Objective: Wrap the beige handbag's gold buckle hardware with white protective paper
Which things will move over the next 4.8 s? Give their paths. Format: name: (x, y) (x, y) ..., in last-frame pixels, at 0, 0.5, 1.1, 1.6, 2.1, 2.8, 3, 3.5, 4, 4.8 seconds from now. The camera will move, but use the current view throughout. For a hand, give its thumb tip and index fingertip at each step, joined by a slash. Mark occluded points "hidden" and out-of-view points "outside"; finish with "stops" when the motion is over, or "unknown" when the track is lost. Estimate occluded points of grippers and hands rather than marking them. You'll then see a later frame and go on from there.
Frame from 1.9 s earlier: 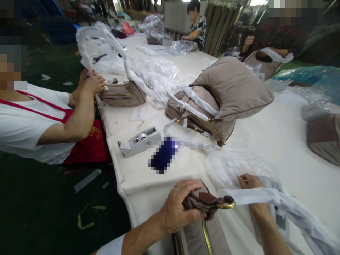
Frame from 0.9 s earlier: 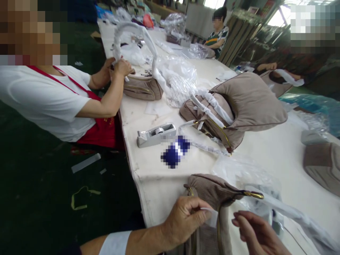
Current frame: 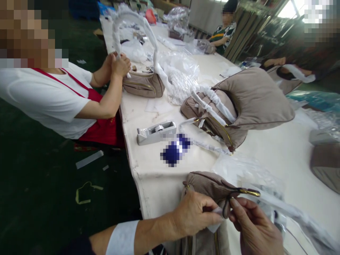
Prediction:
beige handbag with gold zipper and white-wrapped strap: (208, 237) (207, 236) (207, 226) (212, 228) (217, 224) (206, 218) (212, 216) (224, 218) (222, 210) (219, 206)
small white protective paper piece: (215, 221) (209, 220) (206, 197) (217, 205) (227, 176) (226, 177) (228, 176) (238, 177) (233, 174) (226, 177)
left hand: (223, 223)/(222, 224) (216, 224)/(212, 221) (210, 204)/(205, 205) (227, 195)/(221, 205) (233, 181)/(229, 184) (232, 179)/(228, 184) (233, 177)/(229, 179) (241, 178)/(242, 181) (235, 176)/(236, 177) (226, 179)/(230, 180)
right hand: (231, 201)/(234, 201) (224, 200)/(226, 200) (225, 198)/(227, 202) (227, 198)/(223, 197) (243, 179)/(235, 170) (228, 188)/(231, 183) (230, 184)/(229, 183) (239, 186)/(240, 173) (241, 182)/(236, 175) (242, 184)/(231, 176)

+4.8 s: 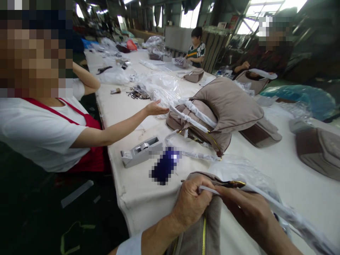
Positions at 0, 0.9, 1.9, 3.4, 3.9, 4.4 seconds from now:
beige handbag with gold zipper and white-wrapped strap: (199, 230) (210, 227) (207, 225) (199, 248) (199, 248) (201, 243)
small white protective paper piece: (209, 190) (218, 198) (208, 193) (214, 199) (215, 199) (217, 202)
left hand: (210, 192)/(214, 193) (214, 201)/(221, 205) (213, 193)/(209, 193) (217, 201)/(217, 205) (218, 202)/(217, 205) (222, 204)/(219, 209)
right hand: (224, 195)/(212, 189) (230, 198)/(225, 212) (217, 193)/(217, 204) unknown

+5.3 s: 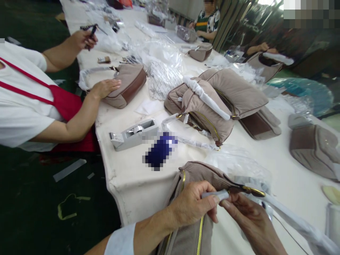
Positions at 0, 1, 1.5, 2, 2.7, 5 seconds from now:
beige handbag with gold zipper and white-wrapped strap: (194, 227) (191, 196) (191, 196) (195, 198) (199, 200) (196, 215)
small white protective paper piece: (216, 196) (217, 210) (218, 210) (219, 215) (218, 223) (207, 203)
left hand: (223, 197)/(216, 201) (213, 210)/(213, 214) (216, 216)/(213, 219) (216, 218)/(219, 216) (217, 221)/(219, 223) (166, 214)/(162, 222)
right hand: (222, 201)/(222, 205) (216, 206)/(213, 202) unknown

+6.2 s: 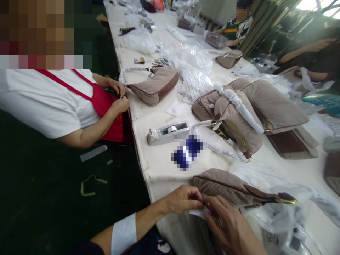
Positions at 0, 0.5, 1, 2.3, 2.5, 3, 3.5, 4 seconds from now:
beige handbag with gold zipper and white-wrapped strap: (226, 209) (232, 215) (233, 213) (234, 210) stops
small white protective paper piece: (198, 212) (191, 201) (187, 197) (191, 192) (190, 193) (190, 194) (198, 191) (201, 189)
left hand: (206, 208)/(201, 205) (192, 194)/(187, 194) (187, 191)/(183, 190) (193, 187)/(189, 185) (192, 187)/(189, 186) (192, 189)/(188, 187) (201, 187)/(197, 185) (206, 186)/(203, 186)
right hand: (210, 211)/(202, 206) (213, 204)/(204, 198) (215, 204)/(206, 196) (214, 200)/(205, 190) (215, 199)/(205, 190) (216, 199)/(205, 191) (213, 199)/(204, 189) (211, 191)/(205, 181)

